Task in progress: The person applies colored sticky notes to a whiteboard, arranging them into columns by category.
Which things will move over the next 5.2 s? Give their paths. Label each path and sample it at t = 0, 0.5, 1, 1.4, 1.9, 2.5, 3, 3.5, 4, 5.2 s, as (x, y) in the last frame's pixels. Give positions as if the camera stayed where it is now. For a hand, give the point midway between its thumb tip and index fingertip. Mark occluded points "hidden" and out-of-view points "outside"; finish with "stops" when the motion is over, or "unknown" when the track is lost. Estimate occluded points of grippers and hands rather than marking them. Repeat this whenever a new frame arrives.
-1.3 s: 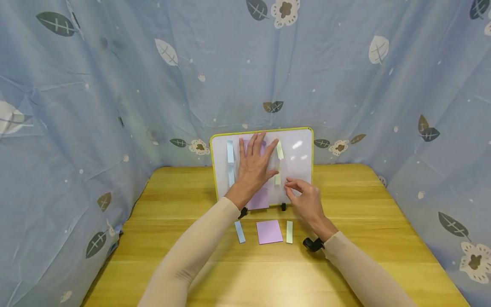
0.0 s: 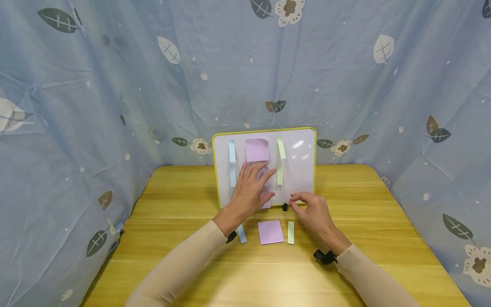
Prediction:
left hand: (273, 182) (272, 192) (274, 206) (279, 221) (281, 228) (282, 233) (282, 234) (282, 234) (286, 232) (290, 235)
right hand: (289, 202) (291, 209) (289, 224) (287, 233) (286, 238) (287, 240) (288, 240) (287, 239) (288, 234) (295, 221)

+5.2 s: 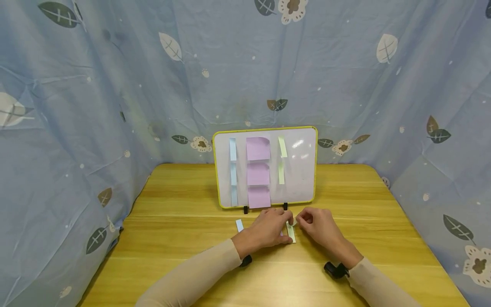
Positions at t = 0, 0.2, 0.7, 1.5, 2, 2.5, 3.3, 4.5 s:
light green sticky note strip: (294, 223) (294, 221) (295, 218) (297, 199) (291, 194) (284, 195) stops
left hand: (290, 234) (290, 238) (290, 239) (290, 238) (281, 218) (279, 204) (284, 204) (286, 206)
right hand: (296, 220) (296, 219) (297, 214) (301, 205) (291, 204) (285, 203) stops

